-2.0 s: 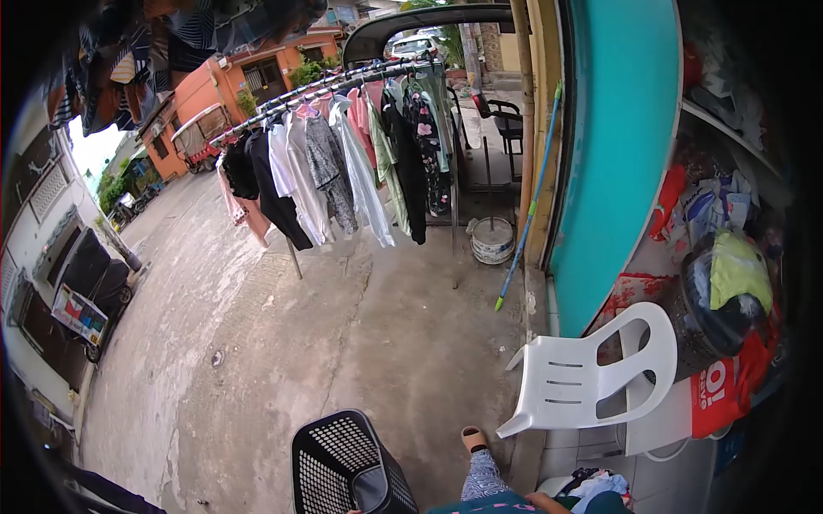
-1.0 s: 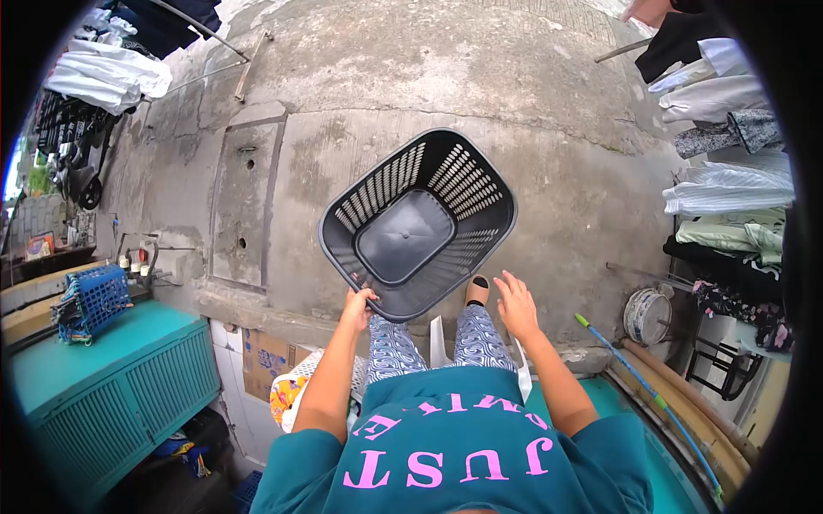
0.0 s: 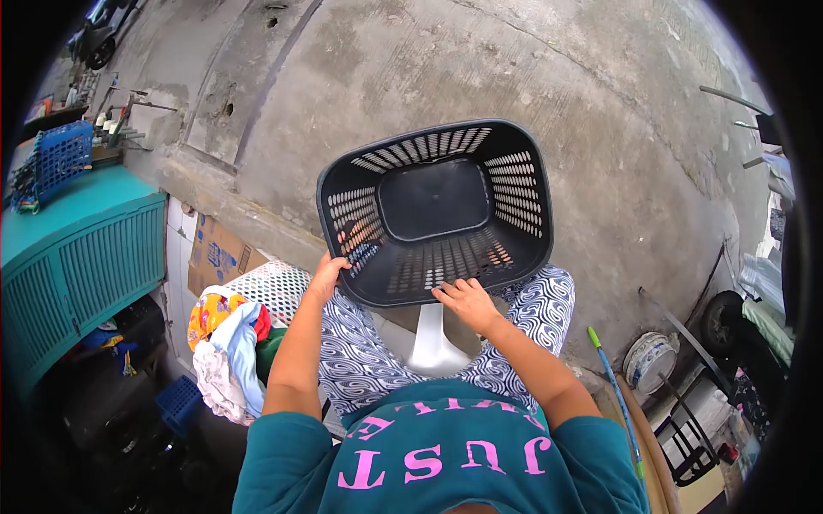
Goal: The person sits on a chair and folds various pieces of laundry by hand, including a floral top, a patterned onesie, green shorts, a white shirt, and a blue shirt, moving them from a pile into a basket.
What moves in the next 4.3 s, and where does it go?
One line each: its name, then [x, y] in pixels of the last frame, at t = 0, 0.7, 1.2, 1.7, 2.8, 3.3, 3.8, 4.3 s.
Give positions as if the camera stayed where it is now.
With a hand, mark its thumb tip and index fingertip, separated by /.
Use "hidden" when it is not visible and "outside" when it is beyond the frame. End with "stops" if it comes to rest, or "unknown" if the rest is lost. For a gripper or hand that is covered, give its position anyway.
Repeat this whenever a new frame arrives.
black plastic laundry basket: [435, 212] [392, 323] [429, 307] [393, 372] stops
pink floral top: [219, 382] [219, 382] [221, 384] [204, 439] [334, 366] [317, 380] [300, 351] [413, 336]
left hand: [348, 267]/[349, 246] [241, 397]/[220, 393] [230, 369]/[219, 367] [180, 478]/[181, 477] [341, 412]/[323, 404] [264, 398]/[261, 391] [273, 372]/[240, 355] [361, 398]/[401, 372]
right hand: [453, 302]/[438, 290] [441, 314]/[434, 300] [457, 298]/[454, 288] [437, 302]/[426, 302] [388, 402]/[379, 396] [330, 376]/[324, 369] [300, 343]/[286, 340] [446, 286]/[450, 260]

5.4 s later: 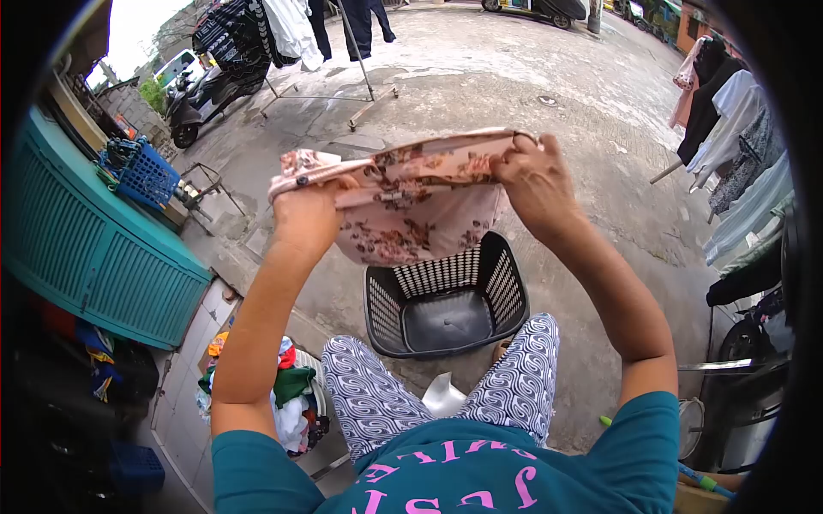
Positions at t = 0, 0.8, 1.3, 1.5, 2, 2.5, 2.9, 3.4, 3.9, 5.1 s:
pink floral top: [411, 199] [412, 246] [436, 260] [433, 293] [378, 288] [340, 315] [367, 355] [354, 370] [348, 358] [354, 280]
left hand: [334, 214]/[333, 192] [306, 230]/[328, 213] [408, 267]/[416, 257] [411, 284]/[415, 266] [358, 272]/[366, 256] [267, 314]/[267, 292] [271, 364]/[297, 374] [325, 360]/[323, 347] [314, 367]/[297, 338] [351, 428]/[331, 399]
right hand: [513, 181]/[508, 174] [482, 180]/[463, 183] [433, 201]/[408, 210] [391, 280]/[398, 242] [425, 298]/[406, 272] [423, 280]/[419, 277] [340, 375]/[336, 361] [390, 349]/[383, 363] [388, 344]/[395, 338] [220, 377]/[195, 371]

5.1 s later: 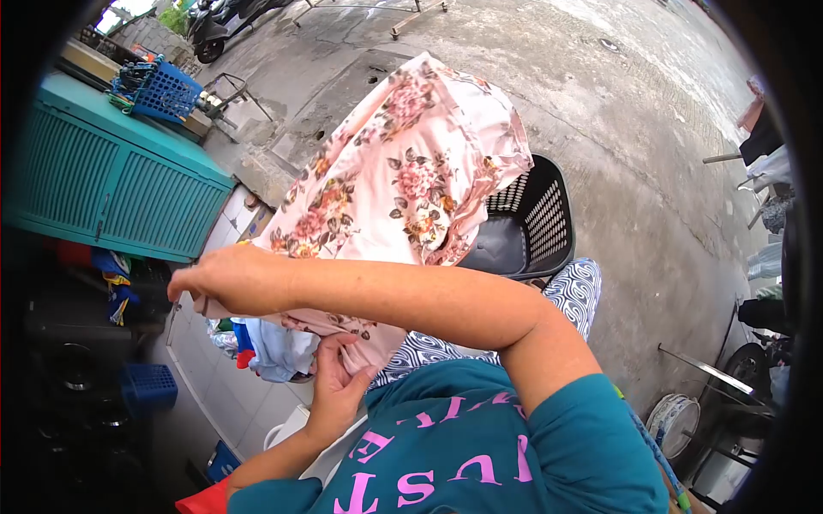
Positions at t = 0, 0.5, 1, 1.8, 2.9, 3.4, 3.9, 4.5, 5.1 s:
pink floral top: [392, 186] [376, 319] [383, 319] [320, 123] [402, 307] [380, 284] [350, 79] [369, 168] [387, 301]
left hand: [368, 369]/[349, 332] [317, 313]/[318, 297] [328, 332]/[326, 320] [187, 200]/[180, 198] [321, 302]/[347, 304] [277, 259]/[284, 256] [215, 108]/[210, 79] [202, 204]/[187, 148] [369, 369]/[366, 341]
right hand: [217, 304]/[186, 299] [396, 226]/[397, 220] [401, 256]/[401, 252] [489, 73]/[485, 54] [472, 261]/[447, 278] [473, 215]/[471, 210] [518, 31]/[497, 7] [559, 100]/[539, 52] [458, 329]/[443, 313]

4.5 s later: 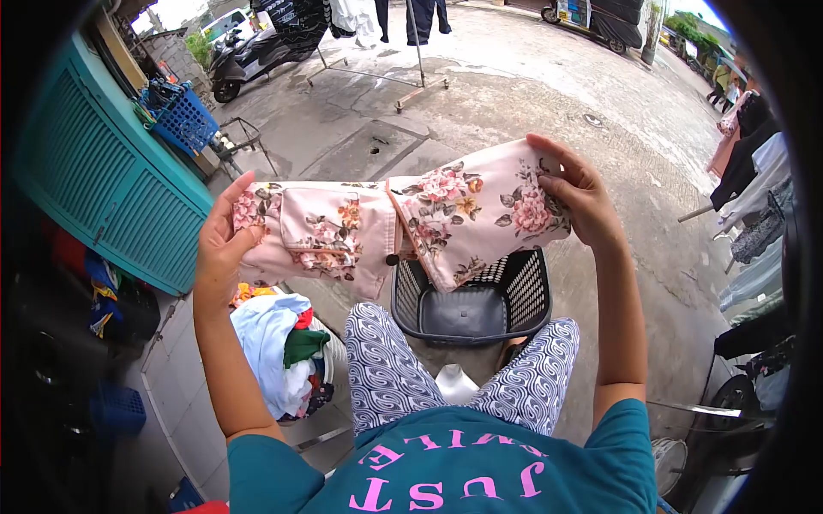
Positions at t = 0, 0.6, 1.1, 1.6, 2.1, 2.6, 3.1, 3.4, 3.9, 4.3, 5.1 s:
pink floral top: [405, 221] [383, 350] [387, 352] [388, 356] [390, 350] [392, 354] stops
left hand: [259, 225]/[252, 175] [364, 410]/[363, 383] [381, 416]/[389, 407] [375, 418]/[384, 396] [387, 346]/[384, 340] [392, 346]/[385, 343] [391, 344]/[387, 344] [391, 342]/[388, 343] [391, 343]/[386, 344] [388, 344]/[383, 345] [364, 408]/[370, 389]
right hand: [539, 179]/[528, 143] [447, 379]/[434, 364] [439, 370]/[424, 365] [435, 394]/[425, 390] [396, 361]/[404, 348] [400, 347]/[401, 352] [403, 346]/[402, 347] [401, 344]/[400, 344] [396, 345]/[398, 345] [394, 348]/[399, 346] [439, 381]/[431, 370]

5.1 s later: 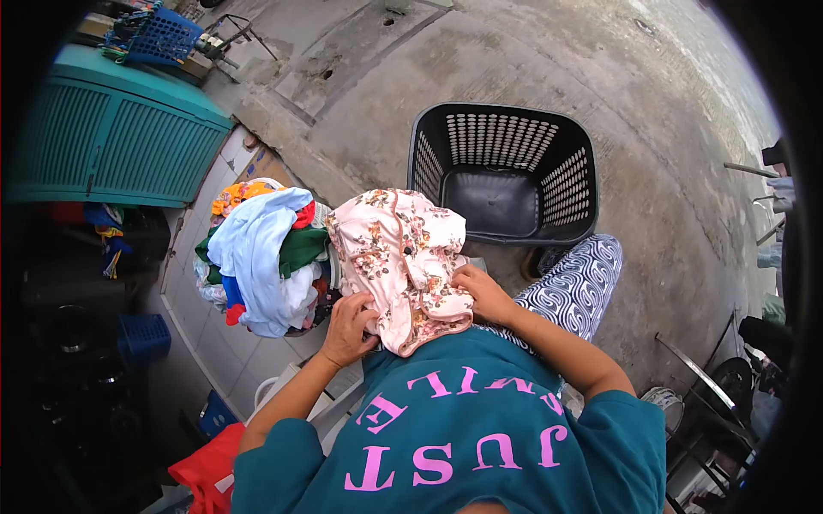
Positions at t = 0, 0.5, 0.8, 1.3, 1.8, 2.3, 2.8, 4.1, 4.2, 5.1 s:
pink floral top: [401, 267] [356, 168] [335, 92] [332, 198] [362, 179] [357, 148] [361, 223] [406, 272] [404, 271] [403, 249]
left hand: [371, 329]/[376, 309] [217, 129]/[217, 117] [175, 82]/[176, 68] [118, 124]/[136, 96] [190, 108]/[219, 75] [275, 151]/[316, 117] [275, 226]/[314, 202] [334, 347]/[347, 330] [327, 320]/[339, 312] [326, 217]/[319, 210]
right hand: [460, 295]/[452, 282] [440, 84]/[448, 54] [439, 6]/outside [404, 12]/[403, 6] [460, 37]/[440, 50] [458, 130]/[394, 136] [475, 152]/[460, 143] [519, 282]/[507, 260] [517, 273]/[506, 259] [517, 263]/[510, 250]

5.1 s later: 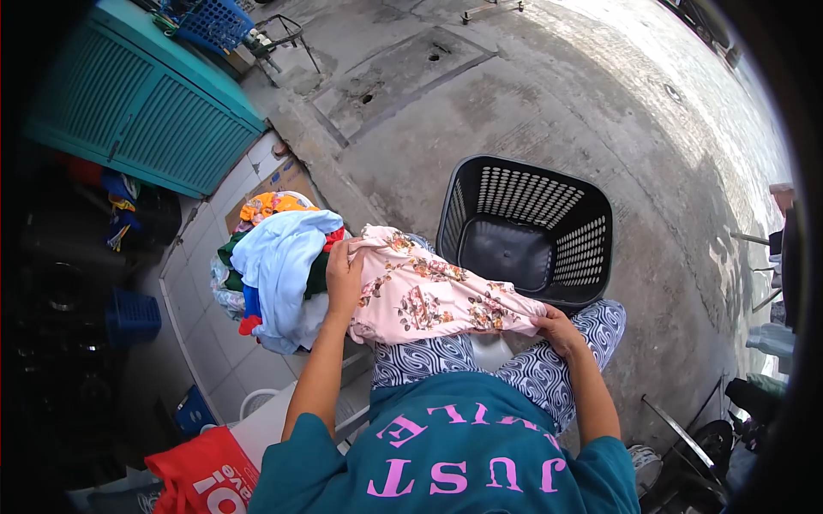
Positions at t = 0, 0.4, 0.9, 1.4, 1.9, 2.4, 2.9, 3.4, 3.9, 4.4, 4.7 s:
pink floral top: [431, 293] [446, 283] [447, 301] [409, 292] [389, 298] [399, 297] [483, 218] [516, 253] [500, 219] [494, 228] [494, 228]
left hand: [364, 250]/[357, 241] [383, 228]/[369, 213] [373, 291]/[356, 278] [334, 260]/[371, 269] [350, 274]/[362, 269] [435, 280]/[428, 255] [465, 185]/[458, 161] [490, 235]/[497, 223] [472, 243]/[481, 238] [394, 248]/[395, 237] [374, 253]/[373, 242]
right hand: [531, 320]/[525, 306] [534, 320]/[529, 306] [552, 311]/[550, 302] [431, 324]/[406, 302] [443, 294]/[440, 281] [423, 319]/[436, 296] [542, 216]/[535, 187] [551, 247]/[545, 233] [528, 264]/[525, 247] [496, 243]/[478, 231] unknown

